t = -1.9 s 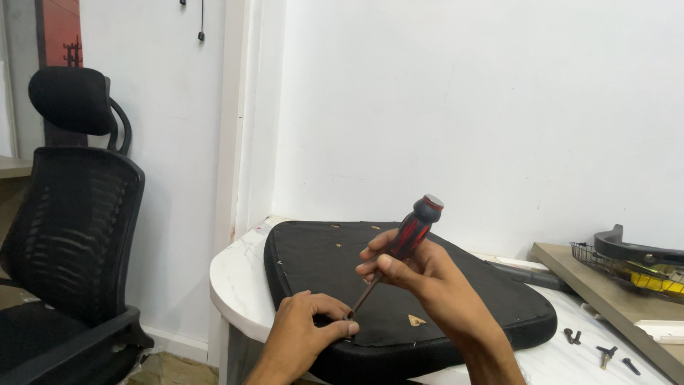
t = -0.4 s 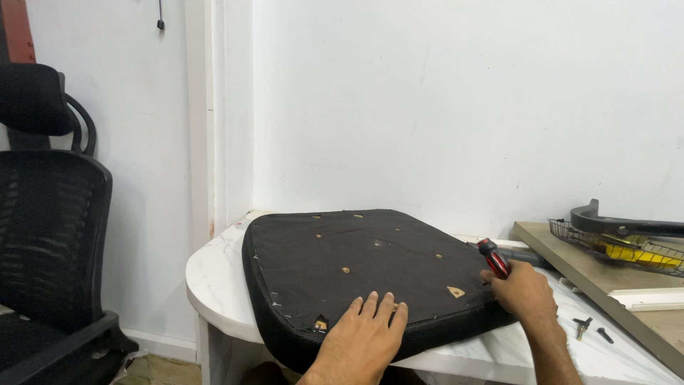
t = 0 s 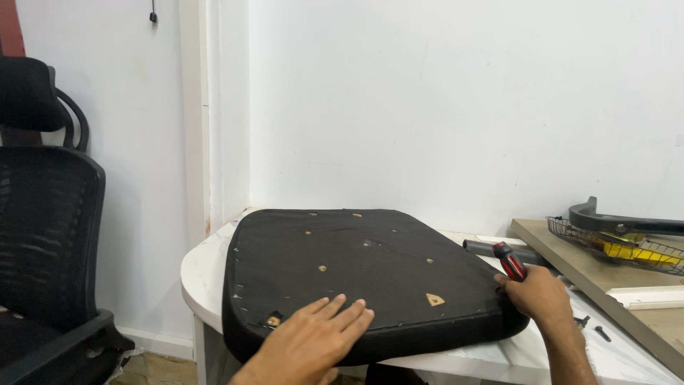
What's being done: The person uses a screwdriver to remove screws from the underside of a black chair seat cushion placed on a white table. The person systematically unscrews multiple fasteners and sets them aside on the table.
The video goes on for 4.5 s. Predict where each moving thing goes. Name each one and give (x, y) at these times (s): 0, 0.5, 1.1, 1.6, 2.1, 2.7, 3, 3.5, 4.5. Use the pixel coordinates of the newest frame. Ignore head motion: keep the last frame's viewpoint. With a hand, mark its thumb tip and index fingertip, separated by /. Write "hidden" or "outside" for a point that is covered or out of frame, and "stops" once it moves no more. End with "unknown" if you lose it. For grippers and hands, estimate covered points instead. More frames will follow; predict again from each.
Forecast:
black chair seat cushion: (363, 278) (347, 280) (350, 291) (344, 297) (342, 293) (348, 293) (355, 291) (342, 283) (331, 289)
red and black screwdriver: (515, 269) (493, 269) (517, 293) (480, 348) (503, 287) (503, 281) (507, 278) (521, 299) (496, 295)
left hand: (328, 368)/(361, 314) (252, 284)/(223, 250) (217, 287)/(196, 303) (231, 260)/(203, 241) (283, 308)/(210, 316) (260, 299)/(217, 280) (248, 294)/(213, 303) (245, 263)/(227, 262) (424, 310)/(406, 290)
right hand: (497, 279)/(515, 291) (476, 281)/(493, 298) (506, 309)/(525, 314) (471, 364)/(487, 348) (480, 286)/(489, 302) (485, 285)/(500, 288) (489, 283)/(503, 277) (510, 310)/(518, 318) (478, 298)/(496, 303)

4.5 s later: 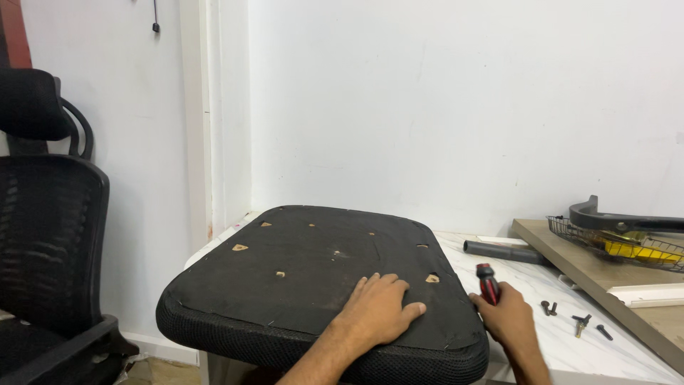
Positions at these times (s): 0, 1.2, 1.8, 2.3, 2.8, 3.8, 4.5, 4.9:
black chair seat cushion: (329, 289) (307, 291) stops
red and black screwdriver: (491, 293) (433, 276) (444, 271) (471, 237) (453, 234) (449, 232) stops
left hand: (420, 308)/(402, 289) (401, 298)/(401, 291) stops
right hand: (474, 296)/(491, 301) (416, 284)/(420, 292) (422, 267)/(433, 280) (466, 227)/(480, 214) (451, 224)/(466, 213) (446, 223)/(463, 209) (438, 228)/(448, 217) (431, 231)/(443, 219)

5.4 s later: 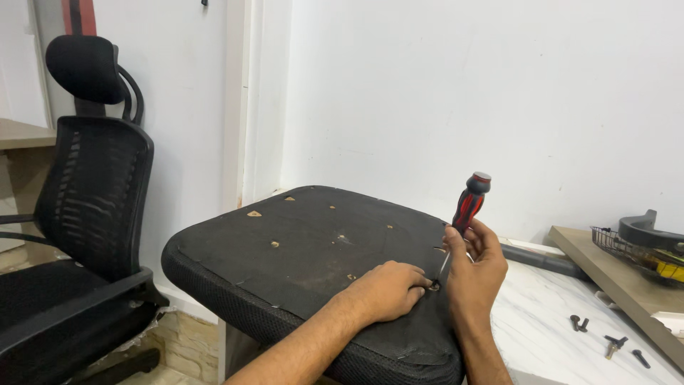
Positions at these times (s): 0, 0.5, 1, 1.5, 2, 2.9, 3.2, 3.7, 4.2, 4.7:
right hand: (451, 230)/(466, 219) (457, 230)/(465, 218) (447, 235)/(466, 224) (451, 233)/(468, 221) (458, 231)/(469, 221) (450, 235)/(472, 224) (457, 234)/(477, 225) (454, 234)/(473, 222) (465, 237)/(481, 218) (450, 235)/(471, 223)

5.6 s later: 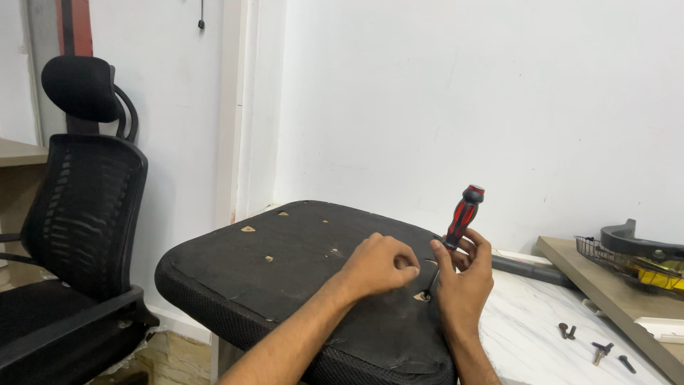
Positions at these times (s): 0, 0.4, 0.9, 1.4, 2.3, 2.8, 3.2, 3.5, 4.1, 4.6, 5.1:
left hand: (413, 270)/(414, 267) (423, 299)/(422, 292) (423, 298)/(422, 291) (424, 299)/(421, 292) (422, 299)/(421, 292) (422, 300)/(421, 293) (419, 298)/(420, 291) stops
right hand: (437, 245)/(463, 233) (443, 241)/(459, 232) (445, 239)/(463, 229) (447, 243)/(469, 227) (443, 242)/(464, 229) (443, 245)/(464, 228) (444, 243)/(461, 229) (436, 245)/(458, 232) (444, 239)/(461, 229) (437, 242)/(456, 232) (454, 244)/(460, 227)

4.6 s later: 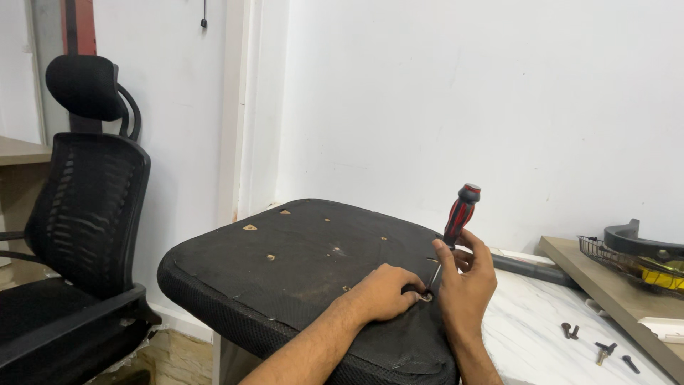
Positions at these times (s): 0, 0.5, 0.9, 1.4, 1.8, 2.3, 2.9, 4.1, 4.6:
red and black screwdriver: (454, 228) (460, 230) (465, 231) (463, 231) (467, 233) (461, 231) (547, 239) (562, 317) (545, 287)
left hand: (417, 296)/(424, 290) (418, 297)/(425, 291) (418, 297)/(425, 291) (418, 297)/(425, 291) (417, 296)/(424, 290) (417, 296)/(424, 290) (417, 297)/(424, 294) (417, 297)/(425, 294) (433, 307)/(423, 296)
right hand: (441, 243)/(460, 232) (458, 244)/(464, 228) (451, 242)/(470, 229) (445, 242)/(466, 233) (448, 242)/(462, 235) (449, 244)/(465, 233) (519, 241)/(528, 244) (561, 331)/(571, 328) (533, 299)/(545, 291)

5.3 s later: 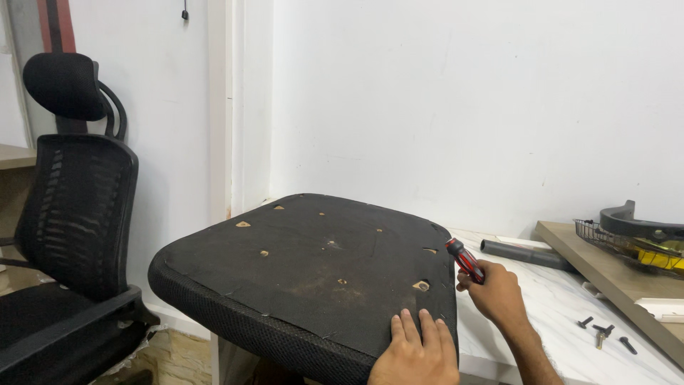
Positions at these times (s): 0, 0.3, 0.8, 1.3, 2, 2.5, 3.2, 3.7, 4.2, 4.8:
black chair seat cushion: (318, 282) (319, 278) (334, 280) stops
red and black screwdriver: (476, 273) (472, 261) (416, 249) (402, 242) (389, 234) (443, 205) (423, 208) (422, 207) (421, 207) (411, 203)
black screw: hidden hidden (394, 267) (382, 262) (367, 268) (367, 269) (371, 268) (372, 267) (370, 272) (372, 267)
left hand: (442, 346)/(436, 319) (426, 351)/(420, 325) (484, 347)/(471, 322) (373, 276)/(366, 253) (369, 269)/(368, 263) (369, 277)/(369, 267) (370, 276)/(370, 267) (376, 273)/(370, 265) (375, 266)/(371, 264) (374, 273)/(371, 265)
right hand: (462, 277)/(465, 276) (455, 263)/(463, 259) (401, 270)/(411, 258) (384, 256)/(397, 248) (370, 238)/(381, 222) (434, 201)/(432, 202) (407, 208)/(416, 206) (402, 211)/(415, 210) (400, 209)/(410, 206) (394, 208)/(405, 199)

